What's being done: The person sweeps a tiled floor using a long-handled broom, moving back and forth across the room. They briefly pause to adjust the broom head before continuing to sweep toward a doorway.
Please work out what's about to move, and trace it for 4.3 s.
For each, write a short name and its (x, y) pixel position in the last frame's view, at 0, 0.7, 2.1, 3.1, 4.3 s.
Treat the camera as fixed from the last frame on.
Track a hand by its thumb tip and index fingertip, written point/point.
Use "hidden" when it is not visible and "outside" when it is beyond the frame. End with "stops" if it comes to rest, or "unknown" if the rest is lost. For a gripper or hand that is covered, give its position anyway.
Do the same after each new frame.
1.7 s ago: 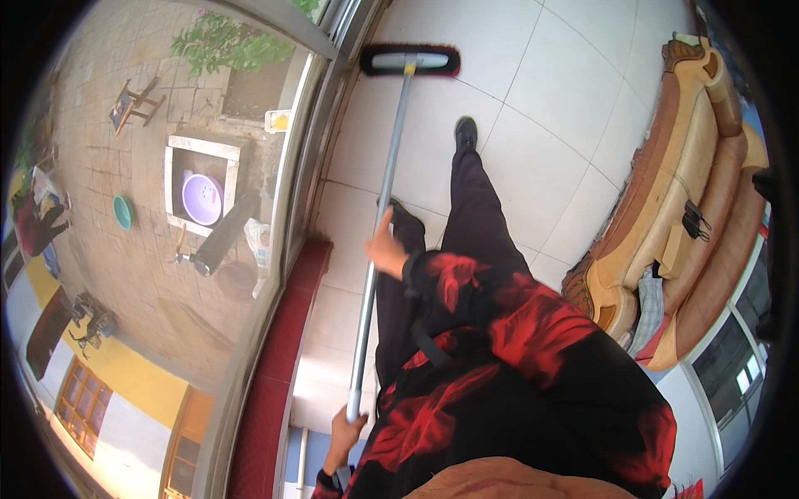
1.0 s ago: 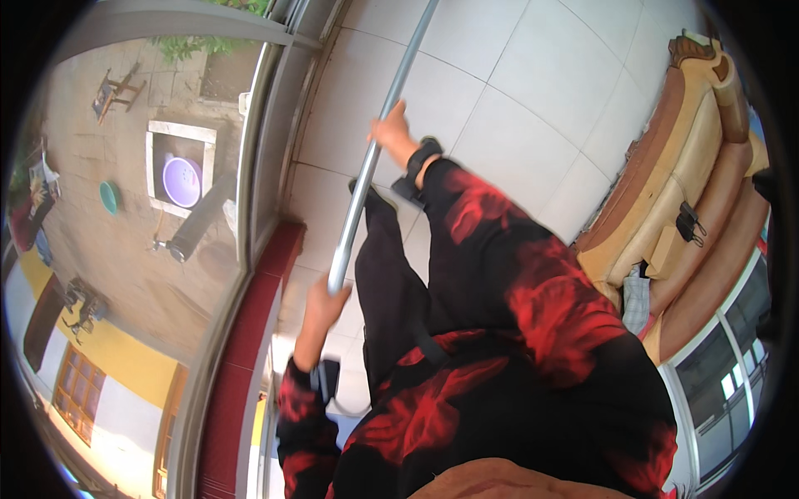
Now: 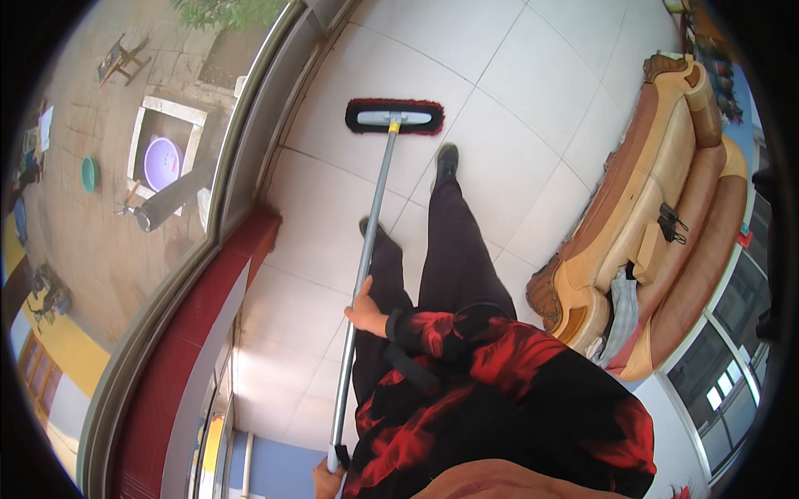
long-handled broom with black and red head: (367, 256) (496, 59) (486, 155) (419, 283) (528, 199)
left hand: (345, 459)/(335, 456) (473, 188)/(456, 186) (458, 258)/(442, 253) (378, 473)/(369, 472) (489, 354)/(477, 361)
right hand: (347, 303)/(372, 273) (477, 72)/(499, 67) (481, 131)/(492, 129) (397, 319)/(421, 297) (497, 209)/(518, 193)

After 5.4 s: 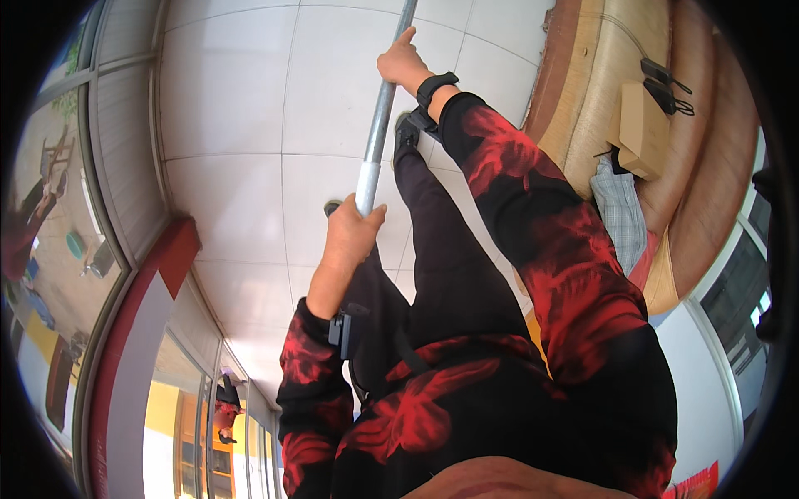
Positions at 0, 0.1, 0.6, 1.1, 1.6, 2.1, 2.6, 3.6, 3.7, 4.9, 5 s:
long-handled broom with black and red head: (386, 95) (384, 110) (362, 244) (418, 90) (469, 99) (366, 274) (440, 213) (344, 316) (341, 300) (202, 285) (205, 282)
left hand: (380, 212)/(365, 219) (374, 236)/(359, 237) (331, 437)/(322, 432) (368, 298)/(353, 296) (420, 258)/(400, 255) (325, 451)/(315, 448) (382, 360)/(369, 354) (294, 439)/(287, 437) (290, 428)/(283, 427) (212, 424)/(209, 424) (213, 425)/(210, 426)
right hand: (381, 68)/(415, 36) (383, 80)/(418, 52) (345, 279)/(370, 254) (397, 108)/(429, 91) (457, 78)/(488, 63) (346, 293)/(369, 271) (415, 211)/(449, 193) (334, 310)/(341, 306) (332, 294)/(339, 289) (205, 294)/(218, 280) (207, 295)/(218, 286)

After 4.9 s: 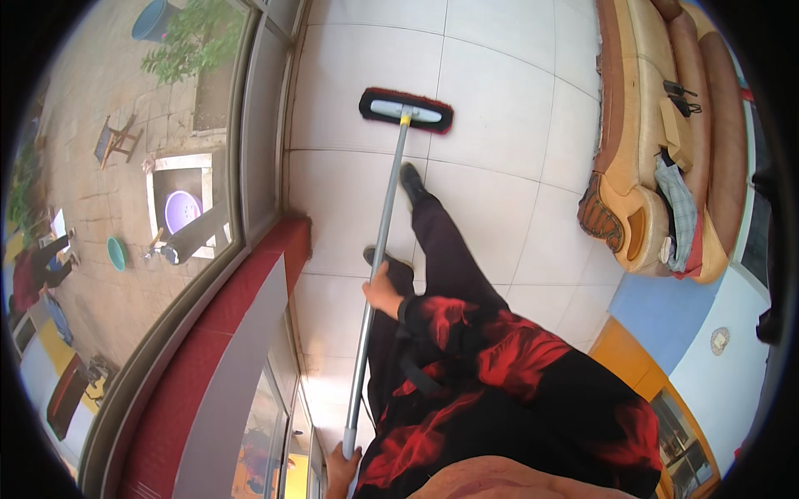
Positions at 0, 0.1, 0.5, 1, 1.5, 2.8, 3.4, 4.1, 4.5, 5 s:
long-handled broom with black and red head: (378, 256) (380, 255) (396, 98) (363, 98) (331, 276) (331, 303) (356, 143) (373, 251) (380, 348) (404, 152)
left hand: (360, 445)/(349, 448) (361, 446)/(351, 449) (358, 255)/(346, 261) (342, 270)/(334, 275) (349, 471)/(342, 474) (360, 483)/(354, 486) (360, 302)/(352, 308) (393, 424)/(393, 433) (416, 495)/(415, 498) (414, 301)/(406, 315)
right hand: (366, 276)/(386, 260) (367, 278)/(383, 268) (387, 116)/(401, 110) (356, 124)/(384, 101) (328, 313)/(346, 283) (326, 327)/(336, 303) (348, 161)/(372, 139) (366, 266)/(380, 243) (378, 373)/(392, 347) (391, 165)/(411, 145)

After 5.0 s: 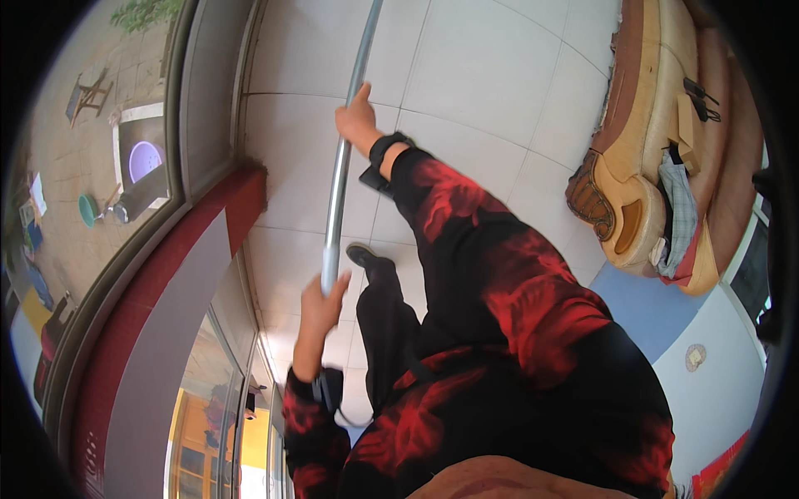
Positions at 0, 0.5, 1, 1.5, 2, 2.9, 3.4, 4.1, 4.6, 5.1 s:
long-handled broom with black and red head: (353, 94) (377, 133) (348, 320) (399, 120) (438, 153) (383, 245) (471, 167) (402, 326) (503, 168) (465, 237)
left hand: (348, 276)/(339, 292) (358, 337)/(354, 345) (365, 482)/(360, 482) (385, 321)/(373, 328) (426, 288)/(414, 298) (394, 420)/(389, 429) (468, 283)/(455, 293) (392, 476)/(386, 480) (480, 282)/(463, 290) (419, 402)/(407, 403)
right hand: (341, 109)/(370, 87) (359, 150)/(387, 132) (340, 340)/(354, 321) (382, 130)/(409, 109) (433, 129)/(431, 121) (374, 261)/(394, 231) (460, 133)/(487, 111) (388, 356)/(406, 332) (480, 175)/(504, 155) (442, 247)/(465, 227)

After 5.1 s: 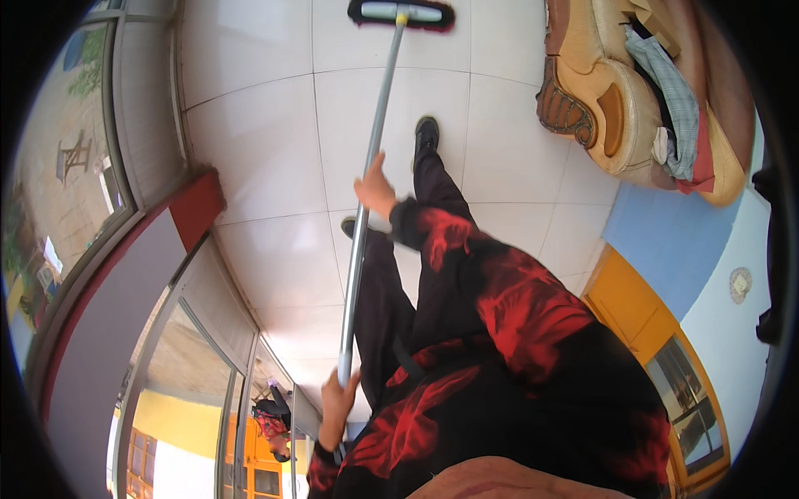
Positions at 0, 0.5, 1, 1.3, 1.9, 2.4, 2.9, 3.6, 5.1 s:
long-handled broom with black and red head: (371, 165) (365, 204) (465, 55) (453, 103) (407, 286) (500, 158) (465, 219) (427, 320) (392, 366)
left hand: (358, 375)/(348, 377) (357, 414)/(347, 419) (470, 133)/(454, 145) (423, 288)/(408, 290) (407, 460)/(398, 464) (492, 263)/(477, 264) (419, 391)/(407, 388) (360, 442)/(349, 432) (351, 416)/(342, 406)
right hand: (357, 185)/(383, 158) (350, 238)/(374, 210) (452, 33)/(481, 19) (427, 117)/(448, 94) (396, 318)/(415, 295) (490, 125)/(515, 107) (441, 230)/(440, 226) (523, 300)/(526, 288) (420, 318)/(427, 302)

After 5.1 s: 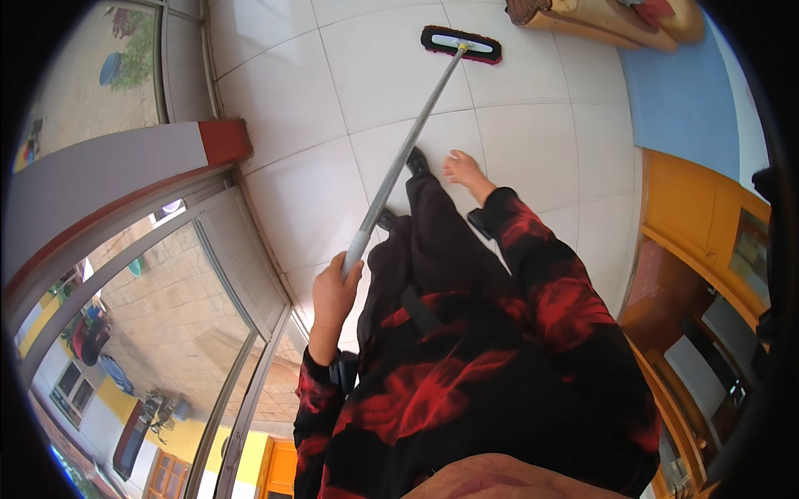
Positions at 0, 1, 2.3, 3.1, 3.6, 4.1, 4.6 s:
long-handled broom with black and red head: (406, 152) (372, 54) (305, 199) (290, 245) (317, 320) (289, 186) (302, 200)
left hand: (361, 264)/(349, 256) (370, 179)/(359, 186) (332, 349)/(325, 354) (339, 387)/(337, 392) (361, 455)/(357, 461) (288, 246)/(284, 254) (328, 347)/(321, 351)
right hand: (446, 157)/(453, 152) (367, 65)/(373, 70) (313, 215)/(328, 191) (305, 249)/(310, 232) (323, 338)/(330, 311) (297, 162)/(300, 145) (322, 207)/(322, 203)

